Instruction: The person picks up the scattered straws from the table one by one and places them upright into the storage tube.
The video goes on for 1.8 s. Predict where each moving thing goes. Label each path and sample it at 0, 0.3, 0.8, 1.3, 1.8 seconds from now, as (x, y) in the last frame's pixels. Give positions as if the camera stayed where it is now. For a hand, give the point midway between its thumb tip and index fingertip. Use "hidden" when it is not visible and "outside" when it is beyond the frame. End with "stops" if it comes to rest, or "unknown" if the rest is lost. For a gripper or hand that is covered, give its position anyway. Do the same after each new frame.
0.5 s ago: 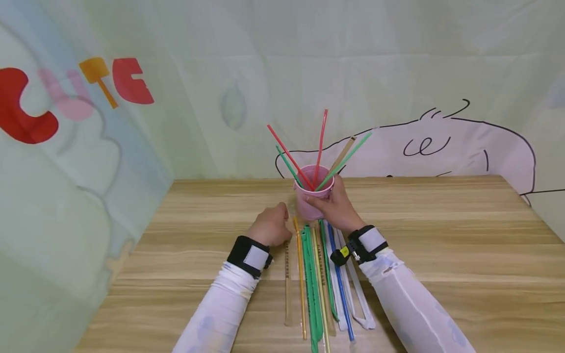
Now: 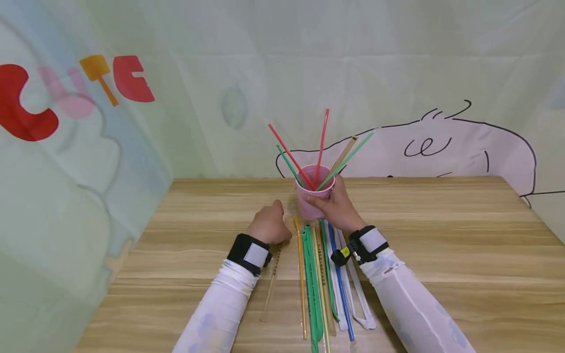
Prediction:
brown paper-wrapped straw: (275, 267) (276, 258) (272, 206) (265, 161) (281, 162)
left hand: (274, 225) (270, 220) (256, 183) (235, 149) (257, 151)

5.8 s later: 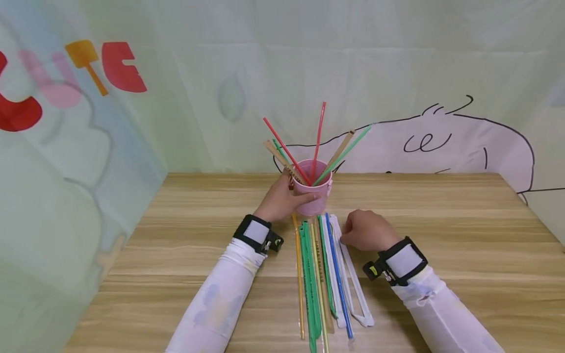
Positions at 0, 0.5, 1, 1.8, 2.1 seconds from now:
white paper-wrapped straw: (352, 271) (352, 268) (356, 257) (359, 217) (368, 195)
right hand: (332, 236) (332, 240) (334, 230) (353, 193) (366, 175)

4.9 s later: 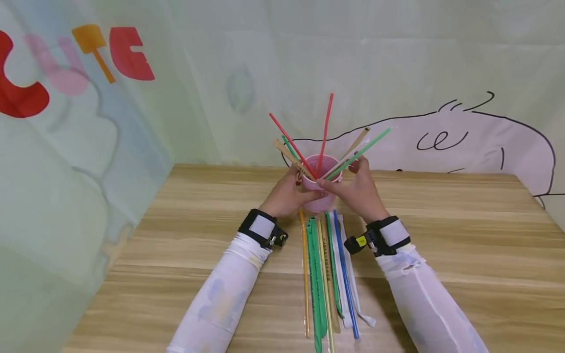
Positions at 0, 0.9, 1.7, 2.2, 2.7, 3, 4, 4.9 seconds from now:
orange straw: (306, 274) (306, 274) (306, 274) (306, 274) (305, 273) (292, 266) (271, 160) (283, 153)
left hand: (308, 177) (302, 178) (296, 183) (288, 208) (289, 230) (284, 220) (234, 143) (264, 142)
right hand: (325, 167) (309, 176) stops

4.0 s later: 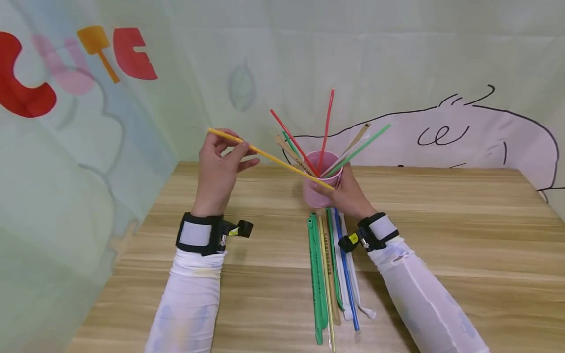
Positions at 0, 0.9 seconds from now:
orange straw: (270, 158) (282, 151)
left hand: (234, 141) (263, 140)

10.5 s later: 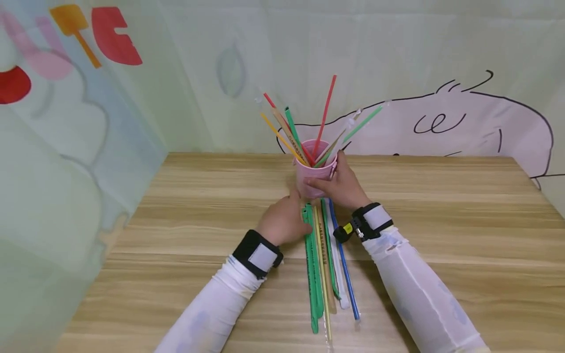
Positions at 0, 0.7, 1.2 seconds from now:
green paper-wrapped straw: (310, 268) (290, 259) (288, 218)
left hand: (294, 209) (287, 204) (274, 174)

